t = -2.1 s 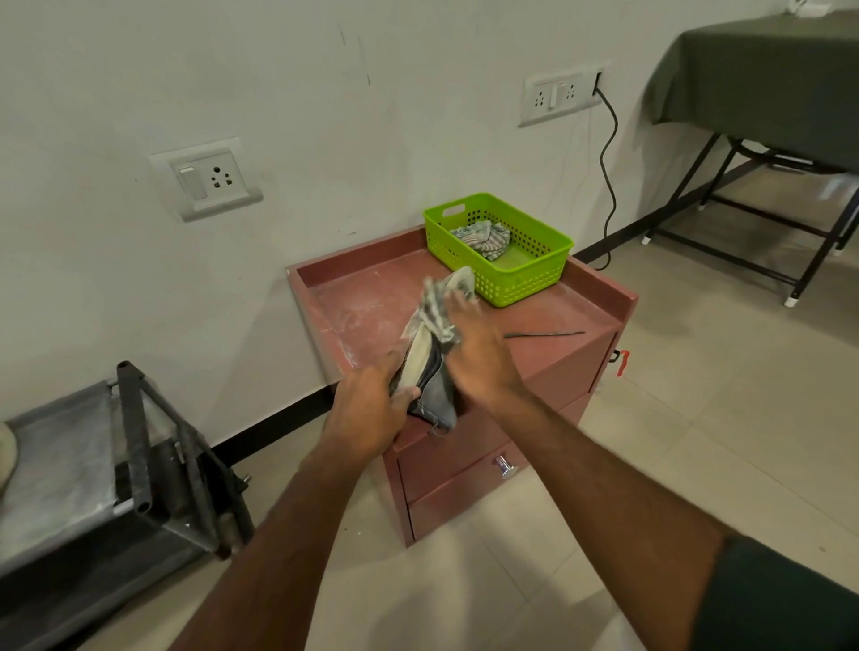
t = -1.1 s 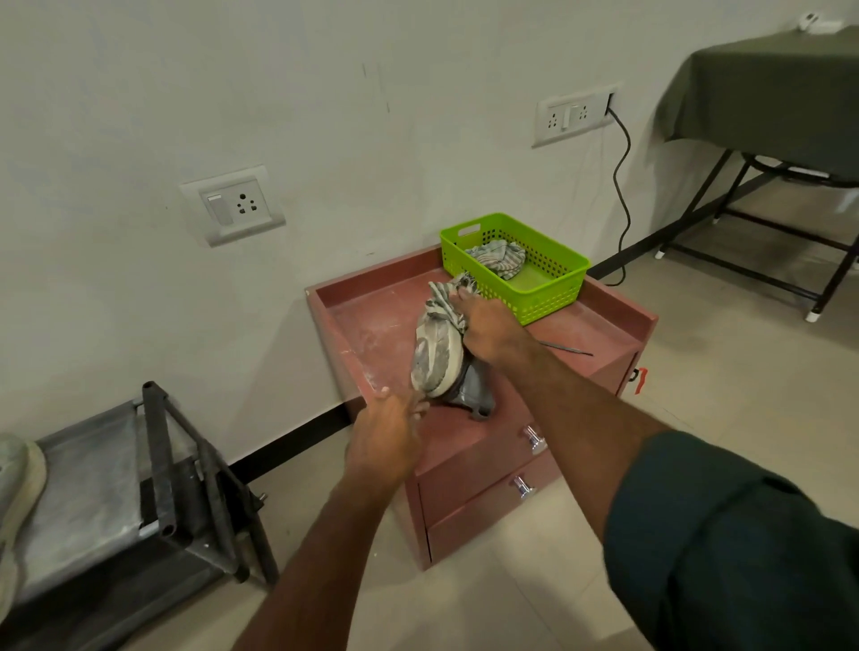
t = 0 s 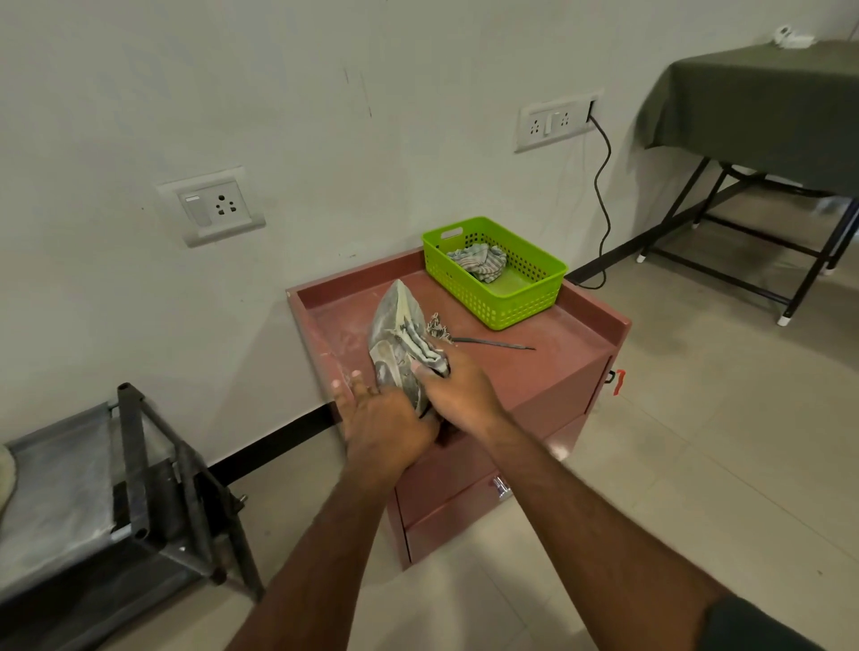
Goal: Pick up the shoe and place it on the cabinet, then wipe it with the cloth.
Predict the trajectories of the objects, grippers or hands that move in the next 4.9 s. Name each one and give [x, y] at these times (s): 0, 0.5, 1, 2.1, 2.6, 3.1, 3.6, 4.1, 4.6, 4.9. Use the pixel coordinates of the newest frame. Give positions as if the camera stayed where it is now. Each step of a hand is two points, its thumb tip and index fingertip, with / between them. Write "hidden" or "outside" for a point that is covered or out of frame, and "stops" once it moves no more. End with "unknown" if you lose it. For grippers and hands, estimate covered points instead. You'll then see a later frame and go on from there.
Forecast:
grey sneaker: [400, 349] [392, 357] [426, 365] [421, 371] [418, 365] [420, 361] [428, 359] [446, 382] [444, 379] [450, 384]
striped grey and white cloth: [428, 348] [447, 408] [474, 356] [421, 311] [483, 414] [459, 417] [433, 371] [528, 333] [453, 395] [517, 337]
left hand: [430, 400]/[391, 369] [459, 397]/[396, 343] [440, 444]/[416, 353] [436, 437]/[419, 360] [434, 438]/[415, 361] [433, 441]/[417, 362] [446, 421]/[411, 404] [437, 429]/[411, 389] [418, 415]/[401, 378] [416, 415]/[402, 379]
right hand: [414, 365]/[420, 336] [440, 372]/[408, 379] [469, 356]/[464, 353] [443, 336]/[422, 310] [516, 403]/[487, 380] [502, 433]/[453, 417] [468, 408]/[432, 375] [534, 372]/[529, 332] [481, 408]/[451, 397] [512, 357]/[509, 328]

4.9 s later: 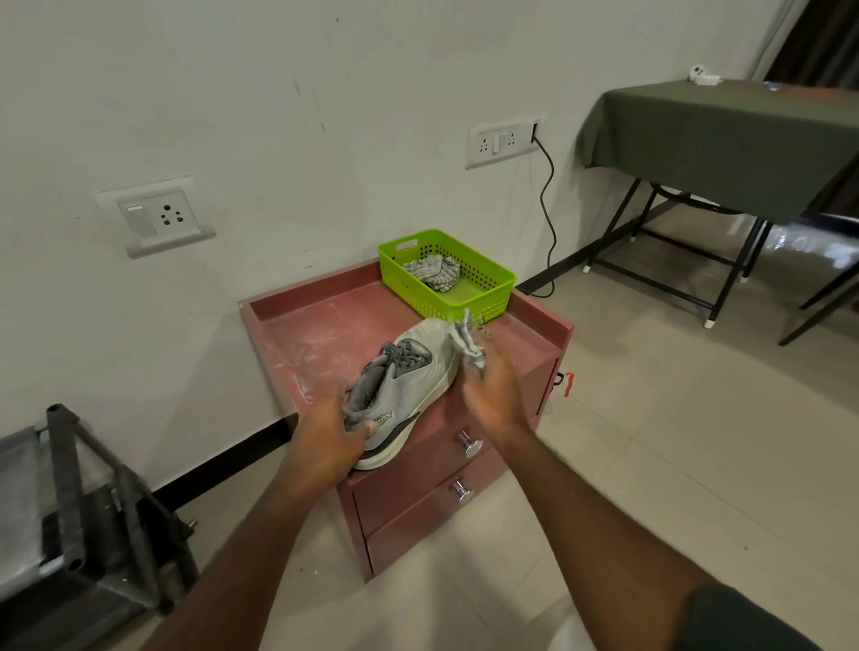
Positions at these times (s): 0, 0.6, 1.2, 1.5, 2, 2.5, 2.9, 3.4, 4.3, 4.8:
grey sneaker: [405, 389] [401, 391] [393, 396] [396, 391] [400, 390] [398, 389] [396, 394] [406, 366] [420, 389] [429, 394]
striped grey and white cloth: [468, 342] [475, 347] [433, 390] [414, 378] [463, 358] [409, 390] [434, 369] [484, 343] [514, 362] [493, 334]
left hand: [372, 421]/[358, 386] [373, 422]/[358, 389] [372, 423]/[361, 394] [370, 423]/[361, 396] [368, 424]/[360, 399] [368, 423]/[364, 398] [367, 423]/[364, 398] [373, 419]/[391, 378] [418, 437]/[406, 381] [420, 445]/[410, 379]
right hand: [464, 361]/[462, 334] [480, 353]/[466, 341] [446, 380]/[432, 373] [410, 420]/[391, 386] [493, 385]/[470, 344] [429, 419]/[400, 409] [427, 406]/[409, 373] [488, 351]/[481, 329] [510, 373]/[509, 358] [506, 355]/[507, 332]

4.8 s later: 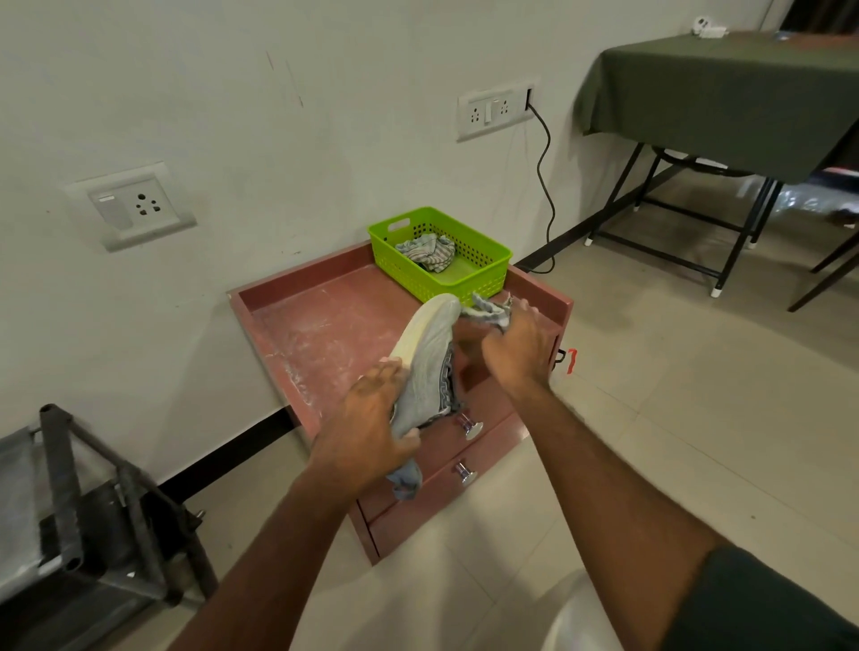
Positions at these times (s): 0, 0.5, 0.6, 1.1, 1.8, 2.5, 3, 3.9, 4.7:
grey sneaker: [423, 378] [414, 380] [417, 377] [406, 380] stops
striped grey and white cloth: [489, 313] [429, 362] [469, 336] [410, 357] [412, 335] [413, 319] [426, 310] [402, 298] [456, 322]
left hand: [415, 431]/[403, 364] [408, 430]/[397, 367] [410, 430]/[397, 366] [428, 421]/[399, 359] [406, 410]/[399, 382] [403, 409]/[396, 383] [402, 421]/[387, 393] stops
right hand: [502, 335]/[503, 310] [451, 369]/[429, 360] [479, 342]/[462, 330] [432, 386]/[413, 374] [436, 368]/[411, 330] [431, 366]/[404, 333] [446, 355]/[419, 311] [439, 335]/[400, 291] [476, 329]/[470, 305]

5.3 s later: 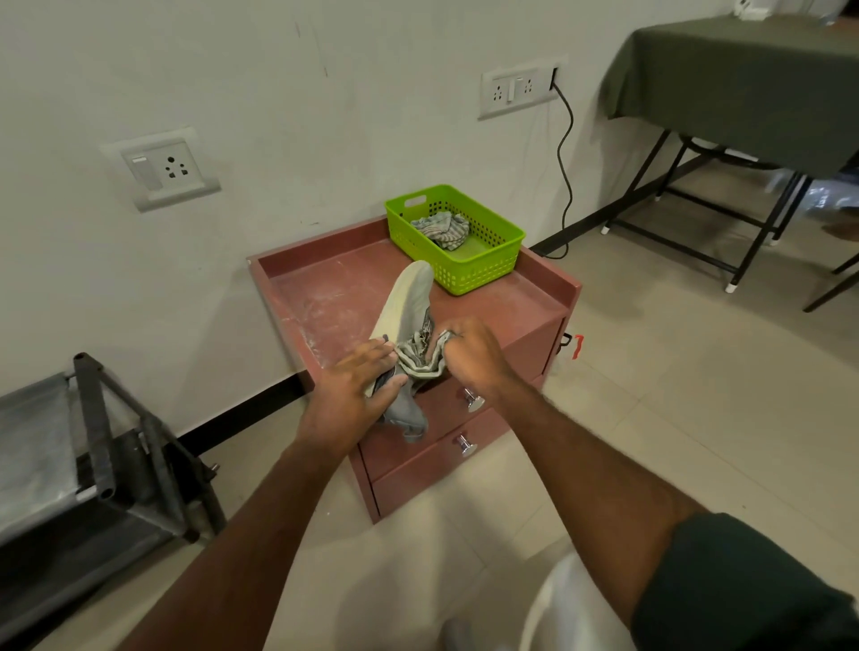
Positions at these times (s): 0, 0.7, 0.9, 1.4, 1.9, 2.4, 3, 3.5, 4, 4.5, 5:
grey sneaker: [403, 340] [394, 341] [402, 339] [397, 341] [402, 345] [402, 338] [409, 349] [420, 344] [435, 357] [418, 330] [380, 320]
striped grey and white cloth: [425, 356] [408, 330] [441, 351] [416, 335] [429, 301] [428, 344] [486, 308] [470, 313] [502, 301] [496, 323] [469, 344]
left hand: [400, 382]/[393, 356] [398, 380]/[388, 355] [401, 381]/[391, 353] [400, 381]/[391, 355] [400, 381]/[391, 356] [425, 394]/[392, 356] [374, 341]/[376, 345] [432, 390]/[400, 332] [408, 350]/[410, 329] [402, 355]/[404, 328] [421, 375]/[373, 331]
right hand: [458, 346]/[439, 351] [442, 356]/[404, 335] [478, 350]/[444, 348] [441, 357]/[408, 350] [442, 332]/[422, 300] [456, 347]/[433, 345] [483, 324]/[473, 307] [460, 330]/[473, 328] [489, 322]/[499, 309] [490, 342]/[502, 339] [462, 338]/[468, 325]

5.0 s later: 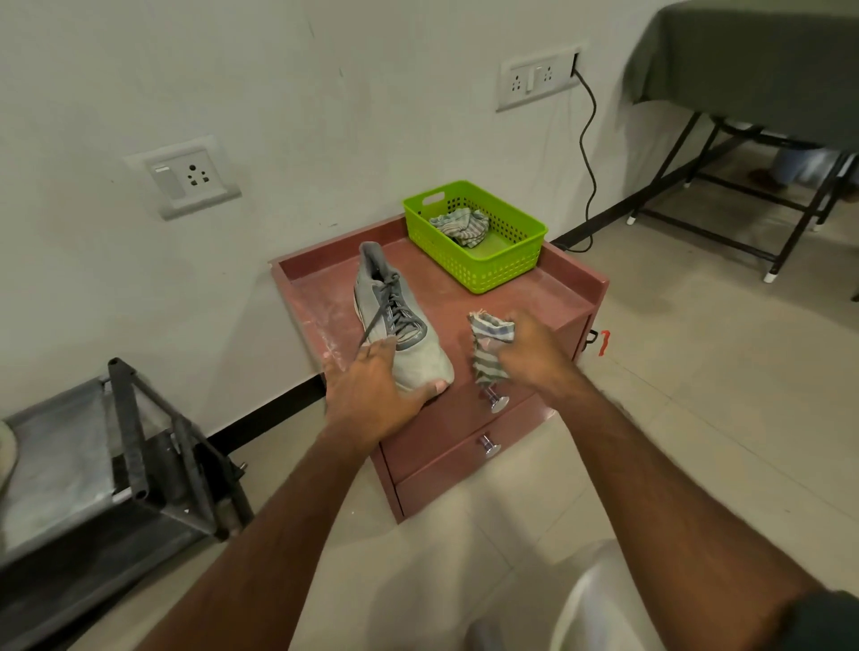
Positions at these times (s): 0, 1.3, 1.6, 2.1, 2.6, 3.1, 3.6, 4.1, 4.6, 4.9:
grey sneaker: [399, 322] [400, 315] [395, 319] [386, 310] [388, 324] [394, 320] [390, 312] [389, 324] [380, 324] [406, 335]
striped grey and white cloth: [490, 345] [427, 367] [481, 277] [421, 352] [465, 327] [502, 322] [449, 366] [488, 324] [473, 320] [471, 323]
left hand: [442, 378]/[392, 333] [440, 393]/[396, 354] [445, 385]/[392, 346] [427, 385]/[390, 344] [427, 401]/[417, 349] [413, 384]/[416, 344] [406, 381]/[416, 350] [404, 377]/[420, 342] [411, 369]/[419, 330] [421, 363]/[408, 300]
right hand: [483, 339]/[489, 325] [460, 355]/[428, 357] [485, 326]/[471, 279] [422, 394]/[387, 381] [478, 357]/[467, 316] [501, 348]/[496, 307] [478, 407]/[426, 383] [506, 359]/[492, 308] [460, 371]/[447, 317] [486, 371]/[462, 343]

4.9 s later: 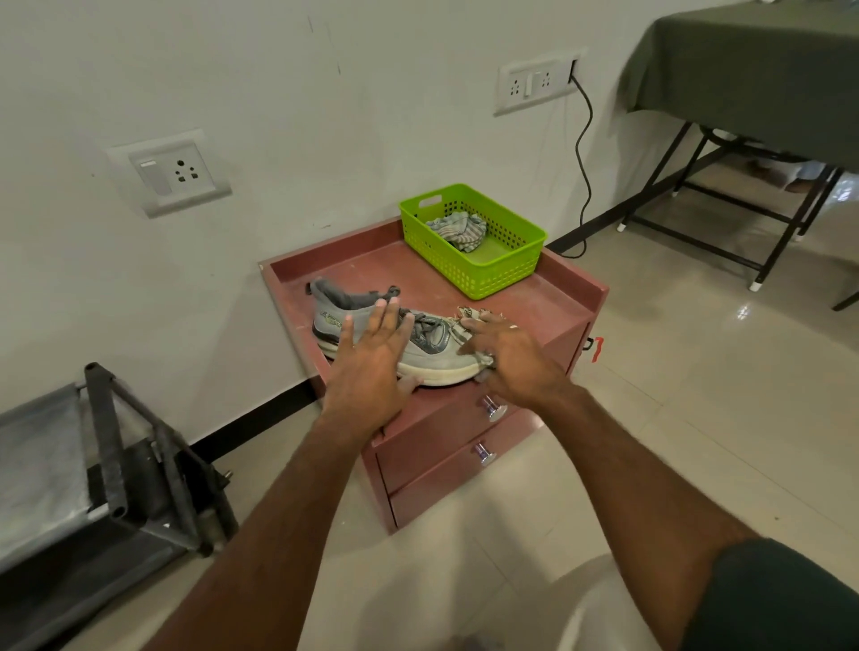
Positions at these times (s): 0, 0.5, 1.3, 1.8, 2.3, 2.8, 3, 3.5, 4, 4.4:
grey sneaker: [405, 342] [421, 355] stops
striped grey and white cloth: [472, 330] [467, 316] [518, 339] [479, 346] [440, 383] [494, 341] [467, 344] [487, 348] [511, 337] [499, 305]
left hand: [421, 372]/[409, 306] [446, 383]/[418, 307] [430, 387]/[421, 321] [427, 382]/[421, 323] [425, 378]/[423, 321] [423, 376]/[420, 322] [416, 368]/[415, 317] [417, 374]/[413, 319] [428, 379]/[414, 319] [426, 374]/[414, 318]
right hand: [487, 380]/[462, 351] [491, 349]/[468, 304] [504, 383]/[490, 361] [489, 359]/[474, 324] [460, 389]/[436, 355] [466, 387]/[450, 350] [483, 365]/[463, 318] [472, 390]/[445, 370] [495, 384]/[484, 372] [504, 339]/[498, 286]

